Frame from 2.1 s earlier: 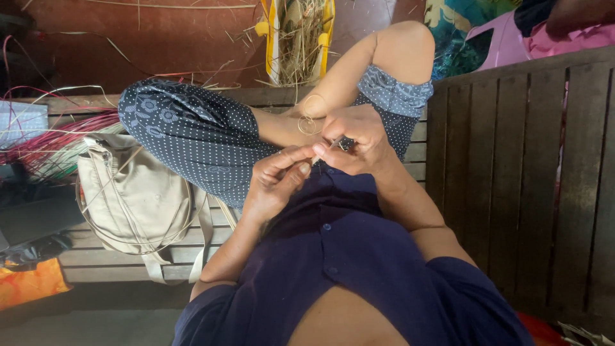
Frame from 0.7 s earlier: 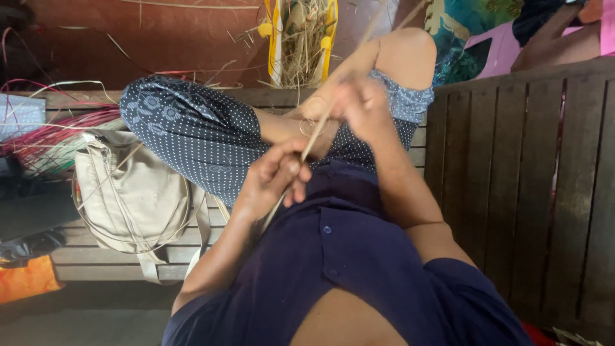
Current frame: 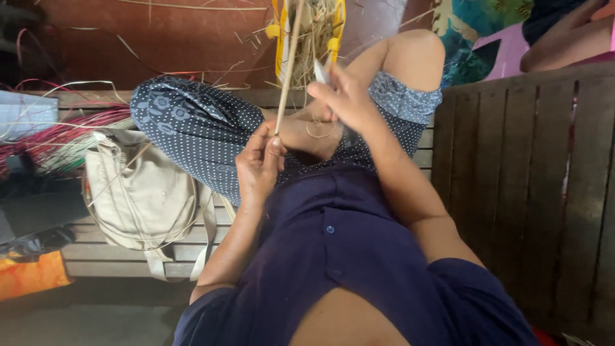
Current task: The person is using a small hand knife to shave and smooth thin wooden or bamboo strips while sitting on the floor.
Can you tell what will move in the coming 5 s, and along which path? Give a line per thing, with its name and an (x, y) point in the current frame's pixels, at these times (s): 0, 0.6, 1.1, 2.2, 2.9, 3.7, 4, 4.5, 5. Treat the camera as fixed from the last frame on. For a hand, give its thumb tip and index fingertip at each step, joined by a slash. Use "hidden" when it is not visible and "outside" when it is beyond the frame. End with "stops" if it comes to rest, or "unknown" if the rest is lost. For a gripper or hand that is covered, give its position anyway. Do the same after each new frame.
small knife with black handle: (325, 91) (337, 96) (330, 105) (307, 161) (313, 118) (312, 29) (313, 28) (318, 10) outside
thin bamboo strip: (285, 86) (223, 79) (308, 90) (291, 136) (287, 119) (271, 71) (282, 44) (285, 42) (286, 34)
left hand: (275, 138)/(274, 121) (226, 102)/(234, 92) (265, 151)/(276, 142) (276, 156)/(280, 150) (279, 138)/(283, 131) (287, 22)/(290, 18) (289, 18)/(294, 20) (288, 29)/(293, 32) (283, 36)/(286, 35)
right hand: (308, 92)/(320, 92) (328, 90)/(317, 80) (323, 84)/(300, 57) (301, 148)/(277, 136) (299, 103)/(284, 99) (297, 9)/(284, 4) (302, 10)/(291, 7) outside outside

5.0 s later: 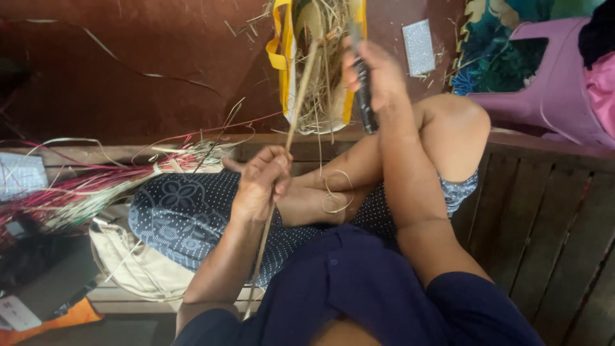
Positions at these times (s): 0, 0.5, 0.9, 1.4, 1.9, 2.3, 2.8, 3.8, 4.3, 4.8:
small knife with black handle: (362, 79) (315, 162) (312, 158) (328, 129) (316, 156) (321, 147) (334, 119) (323, 143) (315, 147) (329, 114)
thin bamboo strip: (286, 154) (285, 146) (288, 149) (292, 154) (292, 148) (292, 155) (294, 155) (274, 150) (286, 152) (289, 151)
left hand: (283, 158)/(287, 153) (283, 149)/(285, 140) (285, 153)/(286, 149) (290, 156)/(289, 150) (286, 155)/(286, 150) (290, 157)/(290, 150) (290, 159)/(291, 152) (271, 144)/(277, 134) (282, 153)/(285, 144) (284, 155)/(288, 145)
right hand: (359, 45)/(347, 41) (299, 146)/(279, 129) (304, 146)/(282, 138) (316, 113)/(301, 112) (307, 143)/(286, 132) (312, 132)/(292, 118) (326, 100)/(313, 88) (310, 121)/(295, 100) (304, 133)/(286, 121) (318, 98)/(304, 88)

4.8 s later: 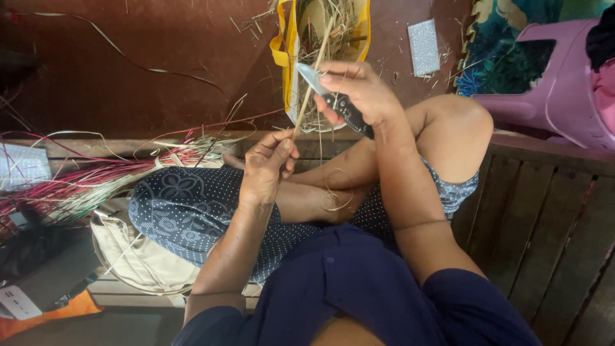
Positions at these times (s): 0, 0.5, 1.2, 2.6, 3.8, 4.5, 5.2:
small knife with black handle: (334, 100) (370, 54) (318, 138) (317, 143) (330, 91) (304, 137) (310, 148)
thin bamboo strip: (293, 138) (286, 139) (291, 136) (291, 142) (288, 166) (280, 179) (284, 189)
left hand: (288, 142)/(292, 132) (282, 142)/(287, 134) (287, 140)/(290, 134) (290, 148)/(289, 140) (273, 198)/(274, 189) (289, 179)/(277, 148) (292, 185)/(287, 152)
right hand: (323, 83)/(309, 73) (367, 25)/(358, 9) (310, 125)/(292, 108) (308, 130)/(285, 124) (315, 110)/(307, 110) (284, 173)/(291, 149) (286, 181)/(291, 157)

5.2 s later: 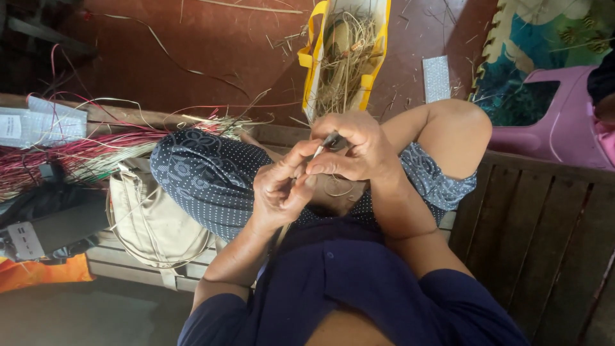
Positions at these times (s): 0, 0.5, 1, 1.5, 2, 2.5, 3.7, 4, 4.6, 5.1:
small knife with black handle: (332, 140) (335, 148) (337, 153) (338, 155) (331, 148) (365, 108) (331, 126) (324, 130) (311, 133) (300, 152)
thin bamboo strip: (303, 178) (308, 177) (309, 181) (309, 189) (308, 189) (325, 174) (310, 163) (304, 159) (303, 165) (294, 168)
left hand: (309, 177)/(309, 142) (314, 183)/(316, 152) (319, 183)/(322, 152) (320, 185)/(323, 153) (319, 180)/(317, 150) (318, 182)/(325, 160) (326, 110)/(333, 103) (321, 85)/(323, 97) (308, 91)/(310, 96) (287, 86)/(294, 87)
right hand: (306, 169)/(313, 147) (310, 172)/(319, 157) (315, 168)/(327, 163) (324, 164)/(329, 163) (315, 168)/(327, 158) (354, 112)/(346, 123) (325, 137)/(328, 152) (327, 120)/(318, 107) (316, 140)/(315, 123) (305, 159)/(302, 143)

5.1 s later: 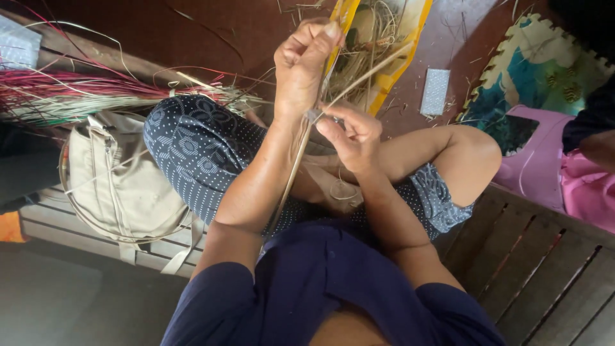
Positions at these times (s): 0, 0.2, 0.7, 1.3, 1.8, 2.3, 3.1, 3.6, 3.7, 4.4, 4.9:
small knife with black handle: (317, 116) (334, 106) (346, 84) (330, 100) (322, 107) (312, 120) (309, 116) (311, 114) (323, 103) (319, 126) (339, 115)
thin bamboo strip: (307, 133) (319, 129) (328, 110) (320, 118) (314, 123) (309, 127) (308, 124) (310, 116) (325, 107) (315, 120) (331, 104)
left hand: (335, 37)/(341, 40) (354, 63)/(361, 61) (343, 62)/(352, 65) (337, 57)/(343, 63) (331, 55)/(338, 60) (329, 40)/(337, 33) (318, 38)/(328, 44) (327, 43)/(333, 36) (338, 62)/(345, 57) (295, 26)/(308, 29) (332, 59)/(337, 56)
right hand: (320, 126)/(322, 108) (337, 113)/(338, 98) (348, 93)/(356, 80) (334, 106)/(339, 94) (325, 114)/(329, 103) (317, 119)/(320, 115) (315, 119)/(317, 110) (316, 120)/(316, 110) (331, 105)/(332, 97) (324, 127)/(319, 118) (337, 105)/(337, 101)

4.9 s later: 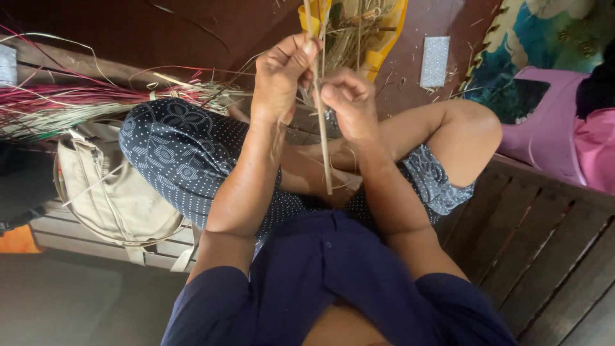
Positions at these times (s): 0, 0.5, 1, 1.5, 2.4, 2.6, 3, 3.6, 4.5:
small knife with black handle: (327, 106) (314, 119) (347, 103) (323, 111) (318, 102) (334, 101) (479, 59) (374, 103) (355, 195)
thin bamboo strip: (317, 94) (277, 68) (263, 35) (196, 12) outside (214, 3) (274, 39) (241, 15) (373, 143)
left hand: (312, 47)/(317, 43) (248, 7)/(256, 3) (222, 10)/(225, 8) (186, 3)/(189, 1) outside outside outside (239, 57)/(256, 41) (330, 167)/(340, 160)
right hand: (323, 95)/(324, 91) (312, 120)/(309, 113) (351, 92)/(354, 83) (332, 65)/(323, 66) (368, 56)/(325, 60) (369, 52)/(340, 54) (539, 45)/(526, 19) (396, 58)/(380, 61) (358, 186)/(342, 154)

